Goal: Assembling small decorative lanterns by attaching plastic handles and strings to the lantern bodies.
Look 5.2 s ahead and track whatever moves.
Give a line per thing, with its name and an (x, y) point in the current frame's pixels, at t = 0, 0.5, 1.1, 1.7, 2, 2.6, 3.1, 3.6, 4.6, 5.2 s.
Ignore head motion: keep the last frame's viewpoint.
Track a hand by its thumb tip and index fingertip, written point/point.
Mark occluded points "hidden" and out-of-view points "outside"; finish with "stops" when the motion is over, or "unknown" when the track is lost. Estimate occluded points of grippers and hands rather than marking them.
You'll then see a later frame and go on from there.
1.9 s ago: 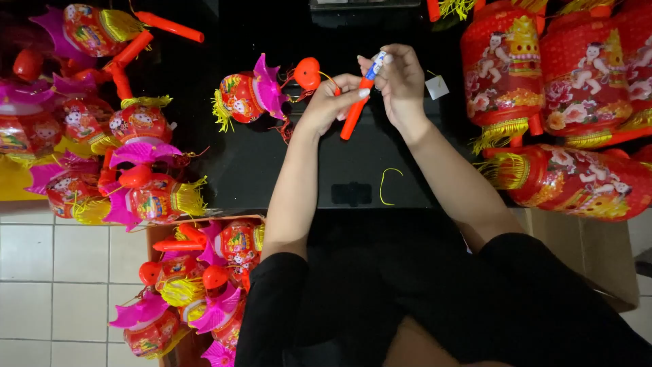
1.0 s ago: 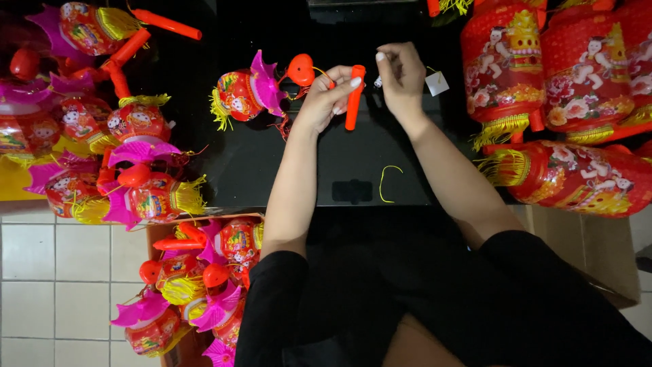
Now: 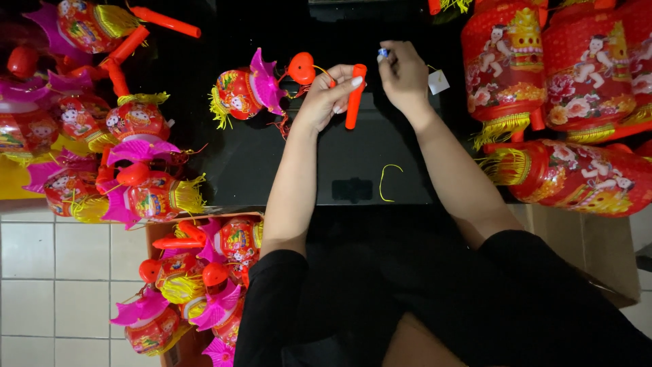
small red lantern with pink top and yellow tassel: (244, 92) (244, 92) (244, 92) (244, 92) (244, 92) (244, 92) (232, 97) (236, 95) (242, 93) (250, 90)
red plastic handle tube: (356, 97) (356, 97) (356, 97) (356, 100) (356, 102) (354, 90) (356, 76) (364, 80) (365, 75) (370, 88)
blue and white battery: (383, 54) (385, 54) (380, 53) (377, 55) (373, 59) (350, 56) (340, 62) hidden hidden hidden
left hand: (358, 81)/(363, 76) (359, 82)/(364, 74) (361, 83)/(365, 76) (364, 85)/(364, 80) (365, 86)/(365, 82) (352, 72)/(354, 68) (322, 64)/(322, 39) (343, 61)/(344, 51) (352, 65)/(351, 46) (353, 68)/(354, 47)
right hand: (384, 58)/(381, 45) (387, 46)/(386, 36) (384, 49)/(391, 35) (380, 54)/(389, 41) (373, 61)/(379, 47) (356, 79)/(359, 50) (360, 80)/(354, 64) (363, 86)/(360, 65) (368, 81)/(369, 75) (370, 76)/(361, 75)

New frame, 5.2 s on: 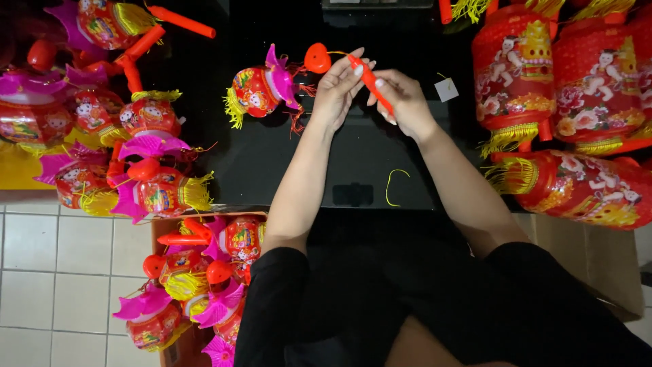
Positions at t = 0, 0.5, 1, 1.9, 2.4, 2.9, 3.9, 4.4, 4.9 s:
small red lantern with pink top and yellow tassel: (260, 90) (265, 87) (267, 88) (304, 79) (335, 111) (344, 115) (353, 110) (377, 166) (366, 155)
red plastic handle tube: (377, 92) (382, 94) (376, 85) (386, 86) (401, 89) (401, 104) (394, 104) (408, 143) (408, 153)
left hand: (360, 72)/(362, 52) (361, 77)/(362, 55) (363, 74)/(358, 52) (324, 105)/(290, 35) (312, 91)/(333, 90) (322, 111)/(346, 101) (352, 143)/(337, 98) (351, 184)/(362, 183) (364, 178)/(357, 146)
right hand: (377, 80)/(368, 79) (384, 78)/(367, 94) (370, 90)/(376, 78) (383, 80)/(372, 74) (405, 73)/(388, 90) (406, 91)/(387, 106) (391, 112)/(392, 91) (416, 194)/(402, 178) (407, 141)/(405, 128)

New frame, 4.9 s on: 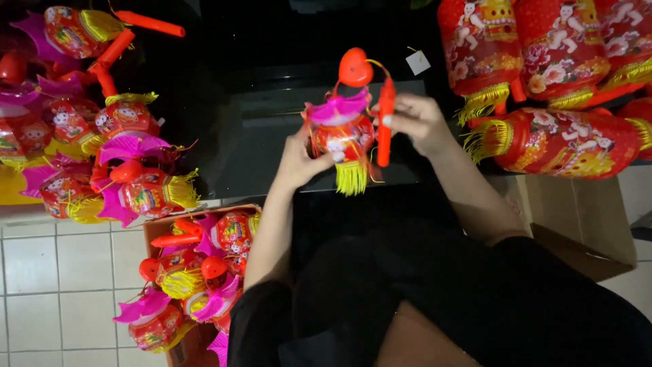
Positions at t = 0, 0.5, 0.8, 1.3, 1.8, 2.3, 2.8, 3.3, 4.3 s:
small red lantern with pink top and yellow tassel: (341, 133) (322, 120) (307, 116) (306, 120) (279, 105) (269, 107) stops
red plastic handle tube: (385, 128) (385, 116) (378, 121) (381, 116) (372, 87) (367, 82) (369, 77) (367, 75) (364, 81)
left hand: (344, 157)/(333, 127) (293, 125)/(320, 126) (280, 124)/(320, 123) (283, 122)/(302, 123) (338, 115)/(336, 115) (341, 64)/(346, 59) (331, 65)/(334, 69) (327, 65)/(332, 65) (324, 65)/(330, 65)
right hand: (382, 117)/(379, 104) (382, 84)/(363, 113) (381, 104)/(357, 110) (383, 97)/(363, 106) (370, 80)/(363, 74) (379, 78)/(376, 96) (371, 87)/(376, 72) (376, 84)/(378, 68) (373, 83)/(371, 100)

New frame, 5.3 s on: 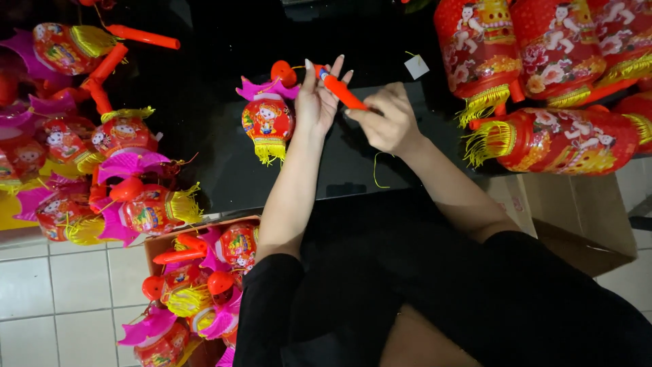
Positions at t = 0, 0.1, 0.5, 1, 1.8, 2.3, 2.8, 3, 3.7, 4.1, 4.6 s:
red plastic handle tube: (345, 95) (342, 106) (342, 70) (346, 72) (377, 49) (371, 78) (351, 85) (355, 88) (362, 85) (360, 77) (369, 80)
blue and white battery: hidden hidden (327, 104) (335, 99) (358, 79) (375, 64) stops
blue and white battery: (323, 74) (324, 79) (325, 86) (335, 80) (368, 54) stops
left hand: (308, 64)/(323, 67) (305, 65)/(324, 65) (312, 64)/(323, 63) (319, 65)/(333, 62) (341, 69)/(344, 61) (329, 68)/(334, 64) (318, 67)/(325, 57) (323, 69)/(327, 55) (329, 70)/(327, 52) (334, 71)/(333, 48) (335, 72)/(332, 48)
right hand: (357, 107)/(352, 112) (345, 114)/(343, 115) (342, 49)/(345, 58) (322, 84)/(339, 61) (360, 58)/(371, 33) (370, 91)/(373, 79) (361, 91)/(363, 94) (359, 97)/(367, 94) (368, 92)/(369, 79) (380, 76)/(374, 81) (373, 84)/(371, 86)

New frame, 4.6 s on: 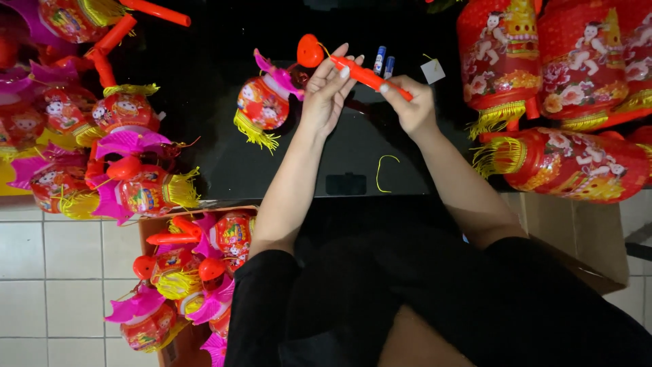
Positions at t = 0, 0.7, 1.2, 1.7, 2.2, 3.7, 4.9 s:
small red lantern with pink top and yellow tassel: (265, 101) (264, 99) (265, 97) (267, 94) (271, 91) (294, 89) (159, 348)
red plastic handle tube: (380, 84) (377, 82) (373, 85) (370, 85) (373, 89) (379, 101) (168, 271)
left hand: (347, 73)/(346, 47) (349, 74)/(347, 45) (352, 76)/(347, 49) (353, 77)/(348, 56) (354, 79)/(349, 52) (326, 133)/(321, 134) (164, 329)/(128, 342)
right hand: (384, 88)/(381, 89) (393, 75)/(385, 101) (386, 82)/(391, 102) (385, 86)/(378, 92) (385, 82)/(369, 98) (388, 95)/(378, 97) (206, 258)/(169, 257)

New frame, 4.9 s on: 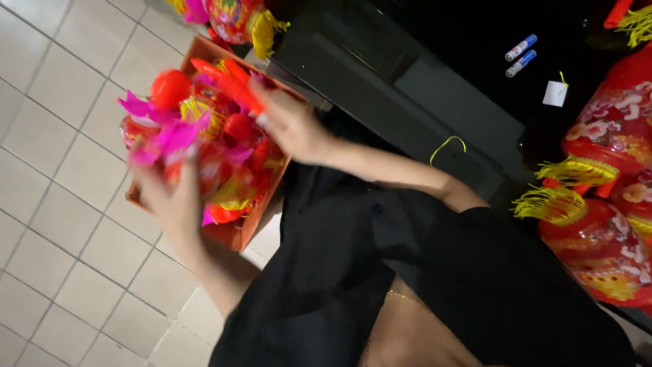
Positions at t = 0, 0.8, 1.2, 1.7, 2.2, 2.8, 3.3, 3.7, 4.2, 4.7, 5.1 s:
small red lantern with pink top and yellow tassel: (183, 158) (232, 181) stops
red plastic handle tube: (239, 92) (235, 132) stops
small red lantern with pink top and red handle: hidden hidden hidden outside outside hidden outside outside outside outside (651, 49)
loose yellow string: (444, 144) (444, 144) hidden hidden hidden (493, 151) (485, 161) stops
left hand: (189, 147)/(149, 134) (217, 97)/(150, 53) outside outside outside (512, 97)/(537, 70) (494, 79)/(519, 58) (493, 103)/(494, 87) (499, 83)/(502, 103) (497, 107)/(530, 54) (492, 105)/(514, 62)
right hand: (259, 114)/(245, 80) (271, 135)/(253, 111) (492, 31)/(517, 7) (477, 2)/outside (485, 14)/outside (602, 40)/outside outside outside outside outside outside

